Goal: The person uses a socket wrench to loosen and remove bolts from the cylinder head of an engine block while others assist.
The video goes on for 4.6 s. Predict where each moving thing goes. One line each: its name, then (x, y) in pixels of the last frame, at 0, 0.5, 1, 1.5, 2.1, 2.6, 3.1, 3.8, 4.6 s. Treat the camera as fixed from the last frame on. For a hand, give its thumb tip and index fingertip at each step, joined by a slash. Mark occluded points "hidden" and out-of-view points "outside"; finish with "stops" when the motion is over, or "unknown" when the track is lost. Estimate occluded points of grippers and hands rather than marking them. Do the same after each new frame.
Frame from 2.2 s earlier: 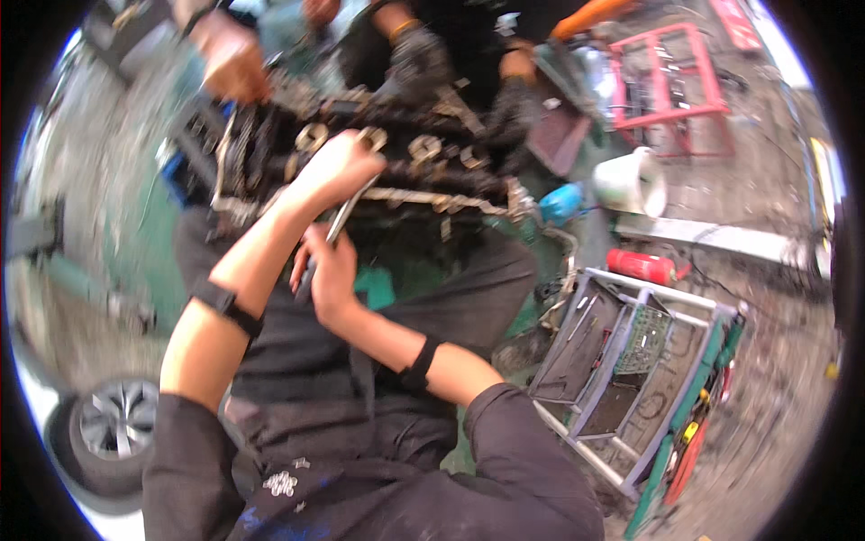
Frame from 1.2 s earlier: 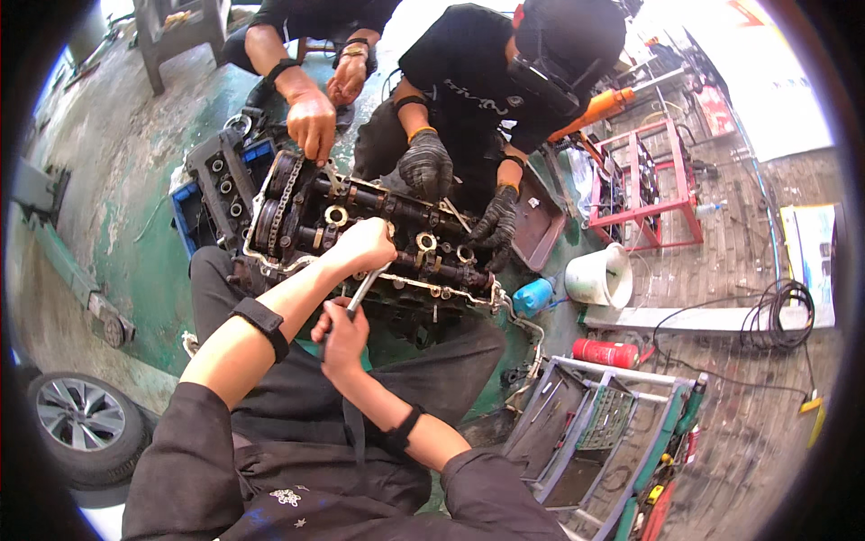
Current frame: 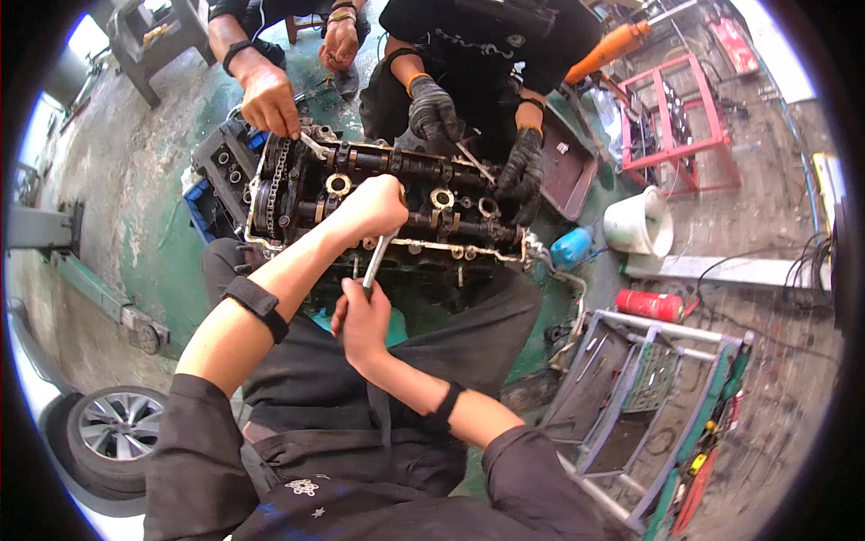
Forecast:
chrome socket wrench with black grip: (372, 270) (415, 268) (416, 279) (384, 282) (425, 262) (397, 274) (405, 266) (420, 272) (428, 257)
right hand: (351, 275)/(351, 287) (408, 276)/(401, 280) (413, 282)/(415, 302) (373, 283)/(374, 304) (425, 256)/(420, 284) (401, 273)/(388, 297) (408, 265)/(404, 293) (426, 268)/(420, 294) (438, 254)/(425, 273)

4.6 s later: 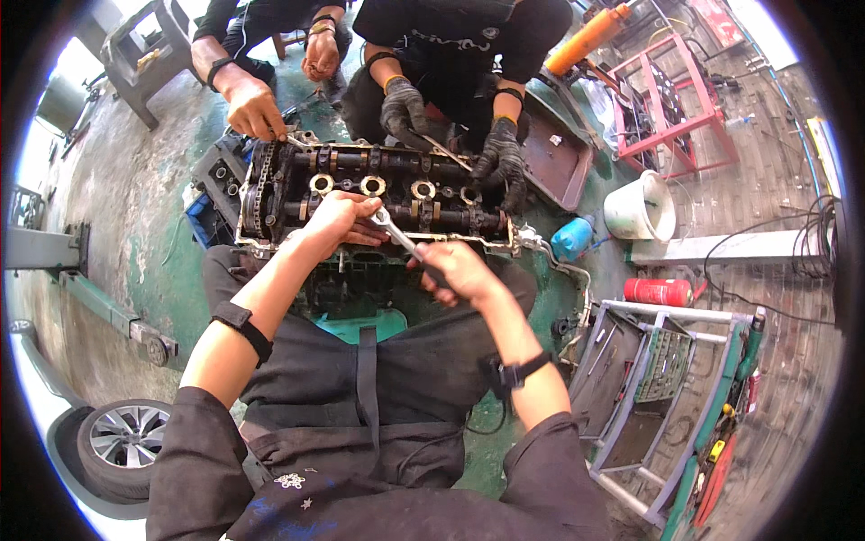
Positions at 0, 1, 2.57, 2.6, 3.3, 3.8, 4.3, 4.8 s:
chrome socket wrench with black grip: (411, 248) (378, 273) (375, 248) (371, 247) (423, 245) (416, 242) (410, 240) (337, 241)
left hand: (376, 196)/(380, 209) (380, 198)/(382, 211) (380, 181)/(362, 197) (380, 181)/(360, 197) (394, 189)/(385, 189) (416, 201)/(414, 192) (395, 186)/(379, 190) (387, 191)/(367, 183)
right hand: (418, 242)/(409, 263) (361, 287)/(364, 282) (377, 247)/(366, 256) (370, 246)/(359, 257) (414, 254)/(410, 253) (344, 267)/(325, 268) (425, 278)/(426, 288) (308, 276)/(306, 289)

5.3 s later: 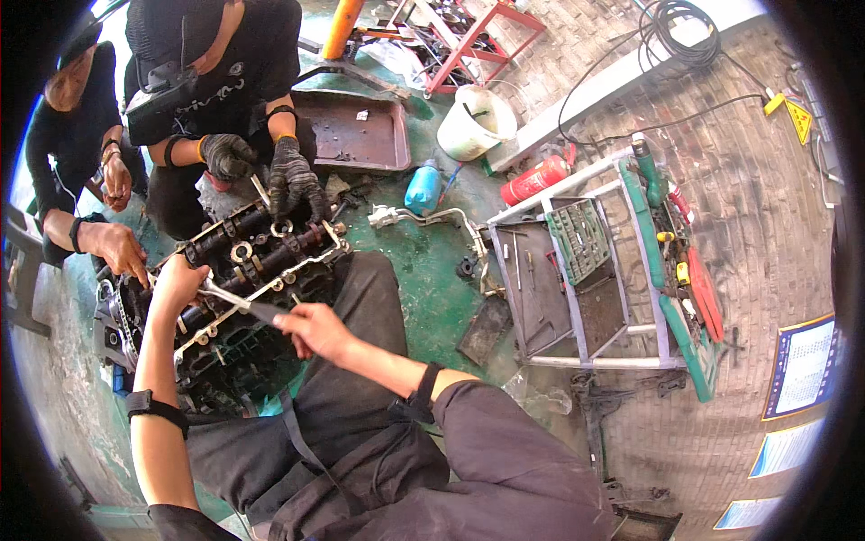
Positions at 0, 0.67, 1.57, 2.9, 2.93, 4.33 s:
chrome socket wrench with black grip: (247, 306) (197, 331) (258, 293) (243, 327) stops
left hand: (208, 265)/(199, 272) (219, 271)/(206, 275) (216, 290)/(197, 266) (208, 285)/(211, 262) (209, 283)/(212, 262) (207, 281)/(207, 254)
right hand: (278, 315)/(287, 328) (181, 373)/(193, 394) (296, 307)/(305, 325) (262, 368)/(270, 373) (254, 373)/(261, 379) (235, 341)/(242, 337)

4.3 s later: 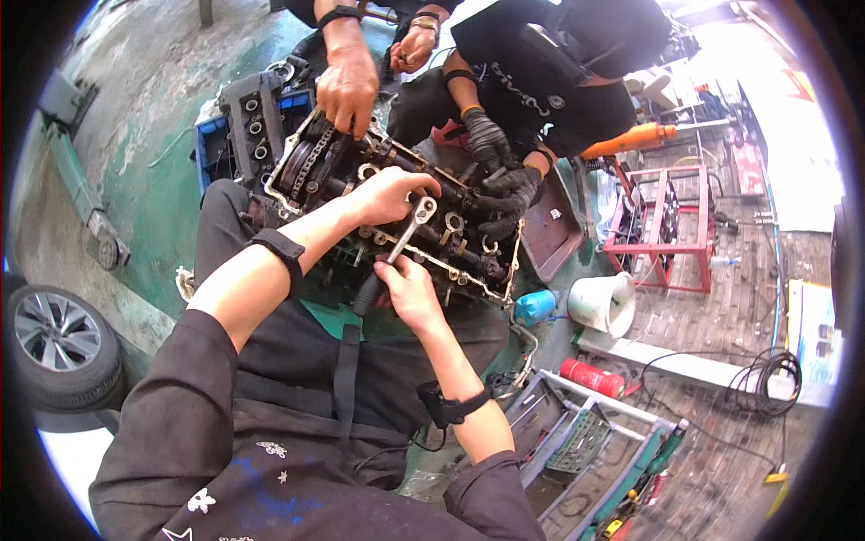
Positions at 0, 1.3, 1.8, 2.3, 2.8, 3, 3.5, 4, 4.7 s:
chrome socket wrench with black grip: (393, 256) (419, 263) (445, 247) (416, 259) (397, 257) (434, 256) (419, 261) (401, 258) (425, 261)
right hand: (381, 261)/(381, 261) (416, 219)/(428, 215) (441, 222)/(436, 208) (411, 227)/(425, 218) (406, 223)/(421, 221) (426, 228)/(435, 215) (415, 227)/(426, 220) stops

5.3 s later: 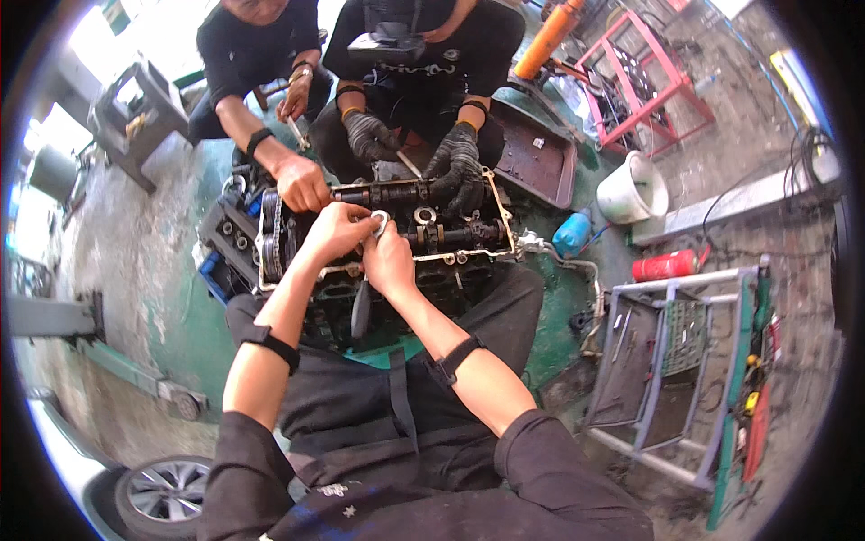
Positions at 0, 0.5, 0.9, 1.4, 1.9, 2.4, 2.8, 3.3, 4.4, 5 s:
chrome socket wrench with black grip: (366, 275) (377, 296) (404, 274) (331, 290) (433, 265) (375, 293) (400, 285) (419, 276) (389, 282) (432, 266)
left hand: (374, 229)/(367, 224) (358, 233)/(353, 229) (369, 226)/(365, 235) (370, 232)/(362, 235) (391, 224)/(384, 233) (384, 229)/(378, 236) (390, 221)/(381, 231) (370, 223)/(363, 207) (378, 232)/(383, 208) (380, 238)/(381, 212)
right hand: (367, 235)/(379, 236) (380, 332)/(381, 323) (439, 297)/(427, 300) (315, 320)/(317, 327) (467, 281)/(462, 284) (371, 329)/(367, 337) (405, 323)/(404, 324) (450, 311)/(444, 312) (389, 327)/(386, 331) (454, 295)/(454, 295)

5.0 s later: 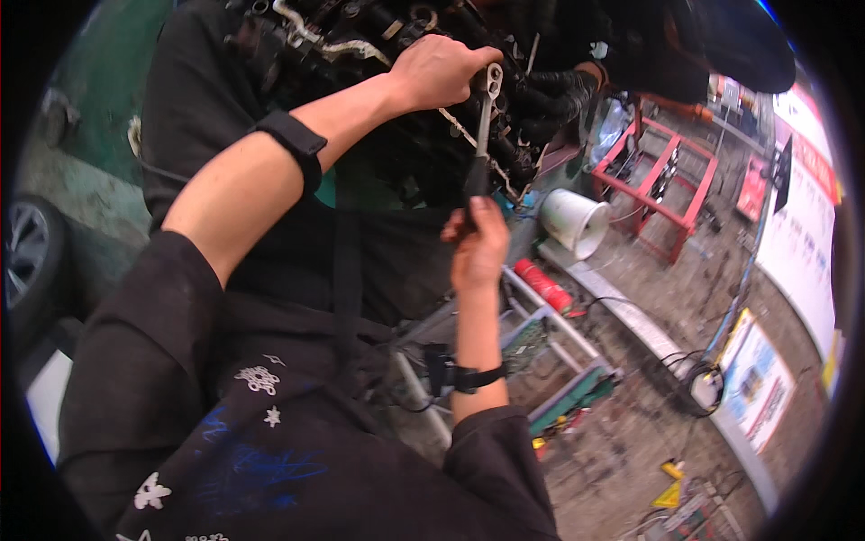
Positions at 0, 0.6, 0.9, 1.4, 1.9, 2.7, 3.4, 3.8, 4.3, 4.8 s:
chrome socket wrench with black grip: (482, 149) (431, 122) (417, 119) (473, 134) (411, 114) (414, 111) (442, 138) (470, 136) (431, 130) (490, 148)
left hand: (463, 71)/(492, 56) (459, 64)/(488, 52) (459, 67)/(484, 54) (451, 66)/(467, 52) (455, 65)/(475, 54) (462, 83)/(467, 55) (453, 68)/(465, 56) (456, 67)/(477, 54) (452, 63)/(477, 55) (465, 69)/(485, 60)
right hand: (476, 194)/(467, 188) (396, 166)/(392, 170) (363, 150)/(367, 154) (484, 173)/(479, 161) (373, 155)/(375, 135) (382, 152)/(373, 146) (431, 191)/(423, 179) (484, 194)/(472, 186) (409, 192)/(388, 198) (497, 202)/(478, 206)

